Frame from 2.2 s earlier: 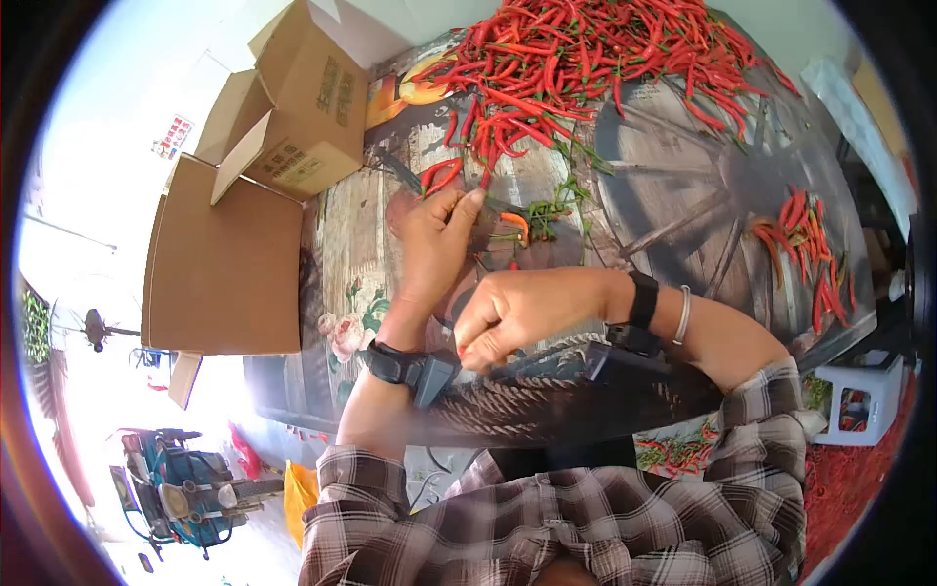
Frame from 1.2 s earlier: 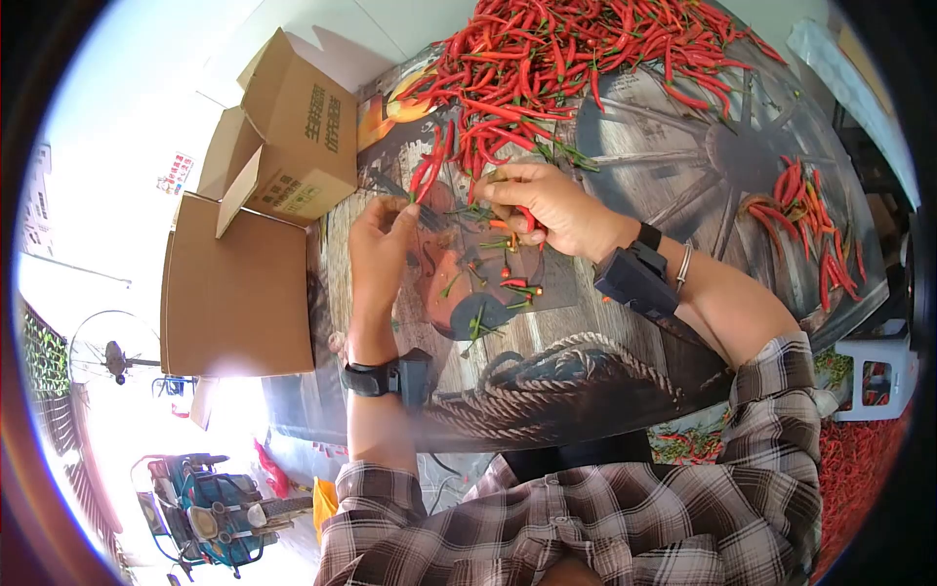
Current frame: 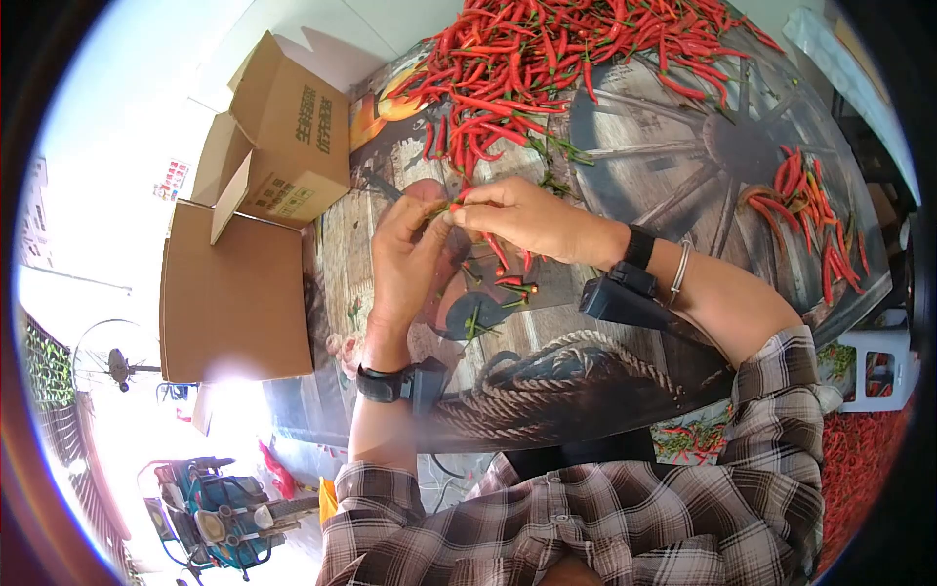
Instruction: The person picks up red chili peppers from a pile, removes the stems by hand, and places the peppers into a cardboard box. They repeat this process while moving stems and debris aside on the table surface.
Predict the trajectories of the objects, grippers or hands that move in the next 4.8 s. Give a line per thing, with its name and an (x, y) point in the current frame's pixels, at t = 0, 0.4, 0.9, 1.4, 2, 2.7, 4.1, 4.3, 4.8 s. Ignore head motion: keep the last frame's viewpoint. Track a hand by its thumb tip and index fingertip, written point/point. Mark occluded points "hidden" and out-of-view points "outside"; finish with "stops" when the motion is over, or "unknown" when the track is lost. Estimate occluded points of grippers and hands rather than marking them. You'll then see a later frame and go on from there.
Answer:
handful of red chili peppers: (505, 252) (511, 253) (509, 302) (502, 248) (457, 284) (531, 183) (522, 180) (517, 180) (513, 172)
curved red chili pepper: (463, 196) (458, 215) hidden hidden hidden hidden hidden hidden hidden
slender red chili pepper: hidden hidden hidden hidden hidden (463, 143) (478, 168) (475, 175) (459, 177)
left hand: (448, 219)/(448, 211) (448, 227)/(449, 224) (402, 210)/(414, 208) (428, 218)/(434, 224) (420, 198)/(428, 208) (437, 142)/(422, 139) (467, 193)/(469, 187) (473, 189)/(472, 178) (426, 177)/(451, 188)
right hand: (456, 217)/(469, 239) (466, 222)/(480, 237) (454, 294)/(478, 298) (456, 225)/(465, 240) (454, 286)/(466, 273) (500, 141)/(487, 161) (499, 142)/(503, 149) (492, 156)/(496, 157) (491, 150)/(485, 150)

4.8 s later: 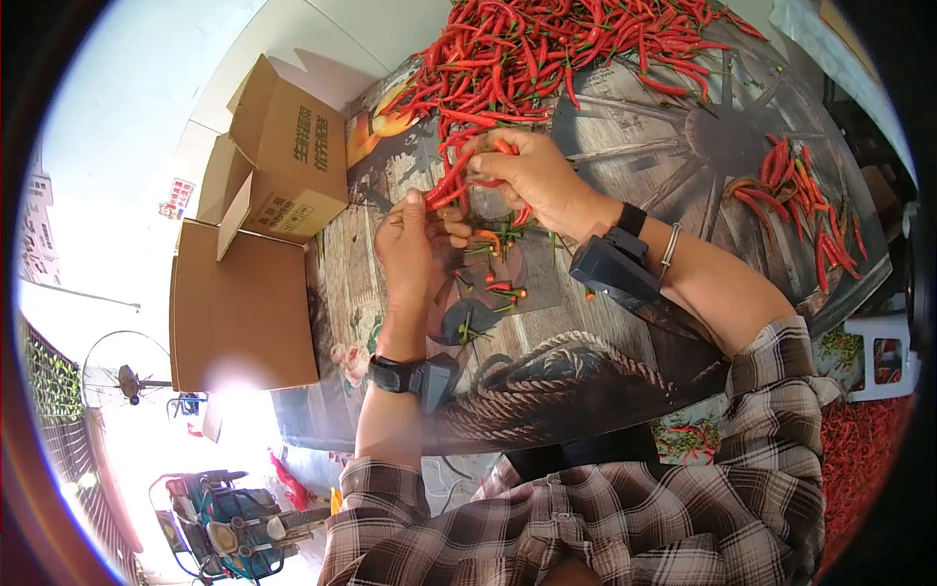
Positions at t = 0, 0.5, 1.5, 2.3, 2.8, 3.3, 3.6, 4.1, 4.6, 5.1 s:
handful of red chili peppers: (495, 182) (474, 208) (463, 208) (466, 199) (436, 212) (441, 236) (433, 235) (181, 200) hidden hidden
slender red chili pepper: (444, 189) (463, 205) (447, 209) (441, 192) hidden hidden hidden hidden hidden hidden
left hand: (414, 191)/(439, 200) (441, 196)/(454, 211) (407, 195)/(432, 199) (375, 192)/(399, 206) (373, 213)/(445, 184) (409, 213)/(447, 189) (391, 221)/(420, 197) (165, 210)/(155, 188) (202, 138)/(212, 141) (382, 198)/(381, 181)
right hand: (472, 162)/(468, 162) (466, 218)/(477, 211) (460, 221)/(455, 214) (456, 207)/(474, 211) (432, 220)/(413, 186) (453, 253)/(412, 206) (429, 269)/(384, 207) (438, 215)/(419, 158) (464, 189)/(449, 148) (515, 109)/(519, 142)

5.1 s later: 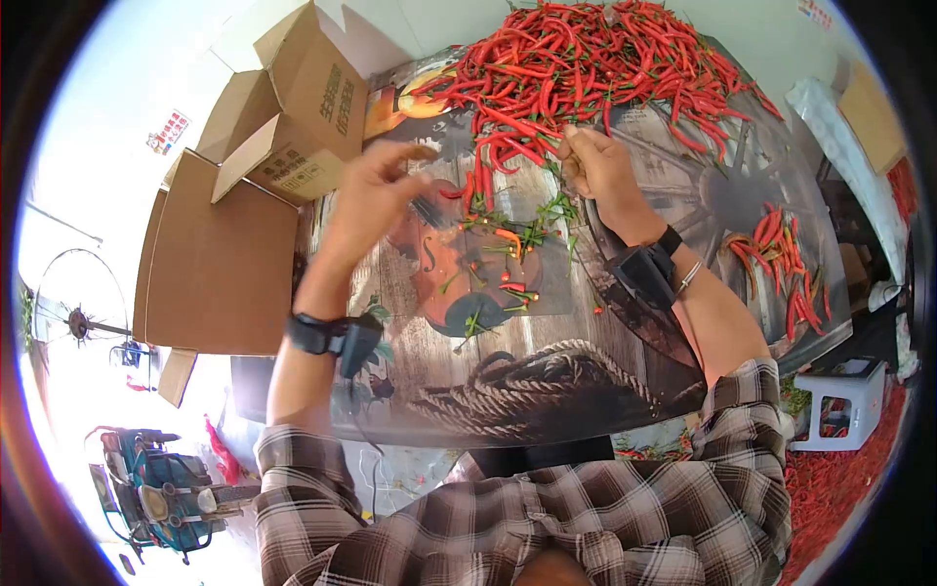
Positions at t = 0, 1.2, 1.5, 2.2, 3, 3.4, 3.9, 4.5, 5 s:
red chili pepper with thick green stem: hidden (495, 166) (508, 168) (496, 169) (557, 133) hidden hidden hidden hidden
small bunch of red chili peppers: (477, 188) (477, 188) (477, 188) (477, 188) (477, 188) (479, 183) (482, 178) (502, 175) (505, 200)
left hand: (426, 176)/(427, 159) (485, 175)/(489, 178) (503, 182)/(505, 186) (498, 184)/(498, 176) (542, 135)/(540, 126) (673, 162)/(670, 120) (492, 188)/(469, 186) (503, 193)/(494, 191) (514, 222)/(499, 213)
right hand: (572, 128)/(567, 159) (535, 163)/(531, 181) (539, 164)/(530, 166) (527, 179)/(529, 179) (542, 172)/(543, 170) (552, 161)/(544, 143) (554, 157)/(558, 168) (531, 170)/(531, 187) (519, 193)/(520, 196)

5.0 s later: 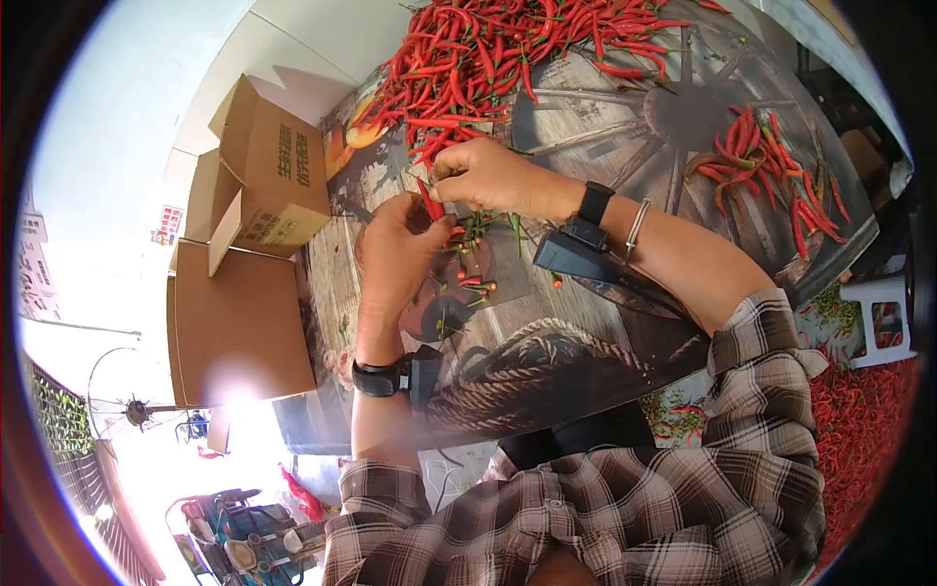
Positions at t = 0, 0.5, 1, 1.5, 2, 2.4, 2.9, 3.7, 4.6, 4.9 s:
small bunch of red chili peppers: (432, 204) (435, 218) (414, 219) (396, 206) (325, 208) (219, 189) hidden hidden hidden hidden
small orange chili pepper: (457, 230) (457, 230) (457, 230) (457, 230) (457, 230) (457, 230) (457, 225) (444, 194) (447, 175) (423, 156)
left hand: (447, 221)/(433, 216) (456, 215)/(458, 214) (411, 208)/(421, 221) (384, 195)/(402, 197) (336, 210)/(341, 210) (195, 187)/(185, 184) (449, 235)/(447, 221) (441, 207)/(441, 204) (422, 184)/(430, 188) (433, 179)/(441, 176)
right hand: (432, 194)/(439, 196) (442, 190)/(443, 183) (455, 156)/(458, 152) (431, 215)/(438, 223) (444, 166)/(454, 182) (451, 155)/(464, 169) (462, 154)/(462, 150) (435, 175)/(440, 182) (436, 162)/(443, 176) (432, 159)/(429, 168)

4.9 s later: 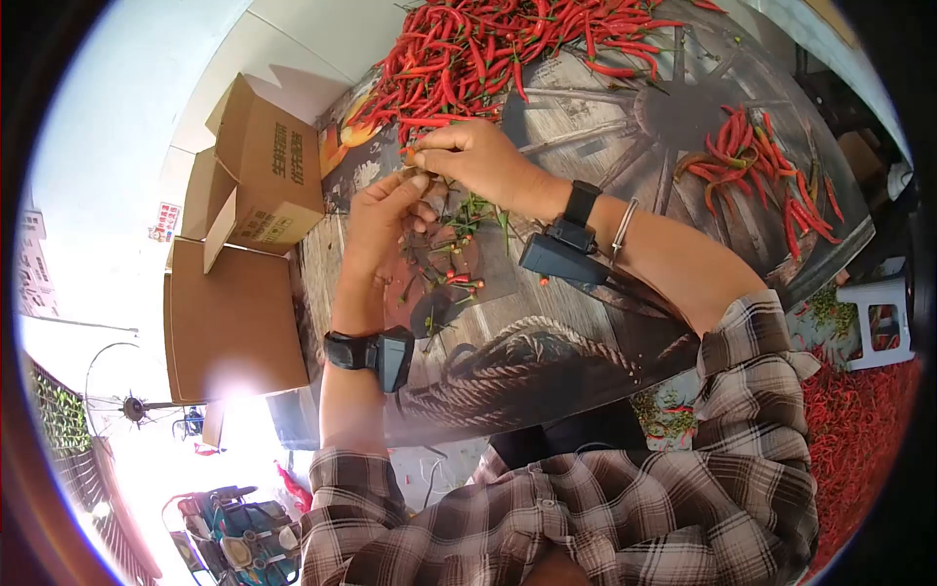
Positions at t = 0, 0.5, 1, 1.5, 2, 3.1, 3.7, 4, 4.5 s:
small orange chili pepper: (411, 155) (385, 142) hidden hidden hidden hidden hidden hidden hidden
pile of green chili stems and scraps: (460, 239) (460, 239) (460, 239) (462, 235) (472, 266) (427, 370) (400, 439) hidden hidden
left hand: (422, 178)/(430, 175) (388, 151)/(391, 144) (487, 96)/(490, 70) (421, 225)/(409, 196) (506, 252)/(509, 211) (414, 418)/(365, 374) (422, 444)/(372, 408) (414, 485)/(383, 458) (361, 480)/(359, 465)
right hand: (420, 159)/(418, 167) (434, 129)/(428, 131) (457, 118)/(463, 134) (466, 110)/(472, 129) (462, 126)/(455, 142) (460, 309)/(463, 276) (381, 422)/(377, 407) (379, 475)/(377, 466) (375, 489)/(367, 473)

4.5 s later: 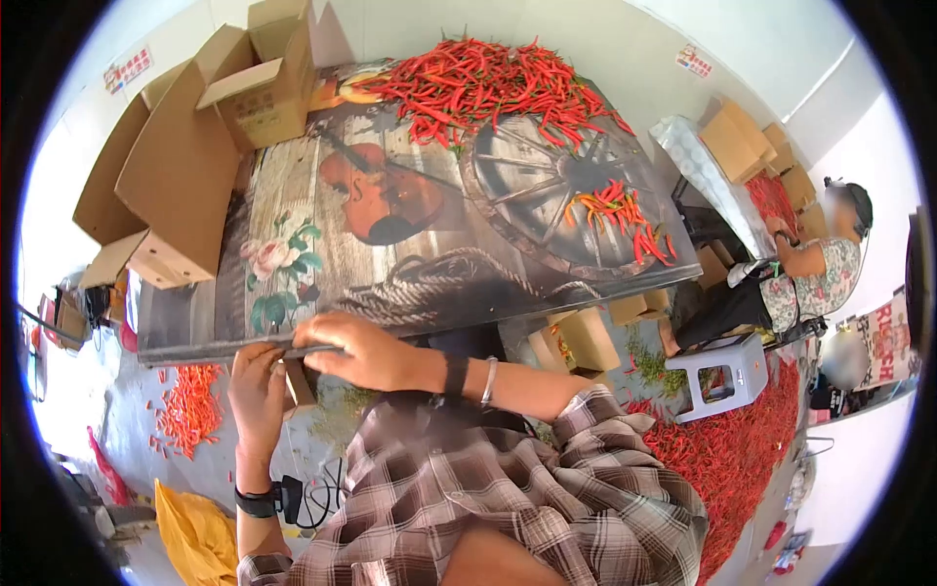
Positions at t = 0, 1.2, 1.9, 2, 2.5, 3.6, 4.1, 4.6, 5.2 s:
large pile of red chili peppers: (490, 88) (490, 88) (481, 95) (481, 95) (471, 103) (434, 115) stops
left hand: (276, 372)/(277, 355) (416, 53)/(396, 50) (445, 70)/(427, 66) (445, 74)/(425, 70) (431, 101)/(421, 96) (380, 173)/(378, 155) (392, 185)/(394, 173) (413, 195)/(416, 172) (418, 196)/(418, 177)
right hand: (314, 362)/(305, 347) (617, 116)/(636, 114) (546, 89)/(559, 85) (538, 93)/(552, 88) (486, 120)/(496, 104) (545, 146)/(553, 136) (494, 120)/(491, 115) (446, 147)/(441, 170) (435, 178)/(437, 177)

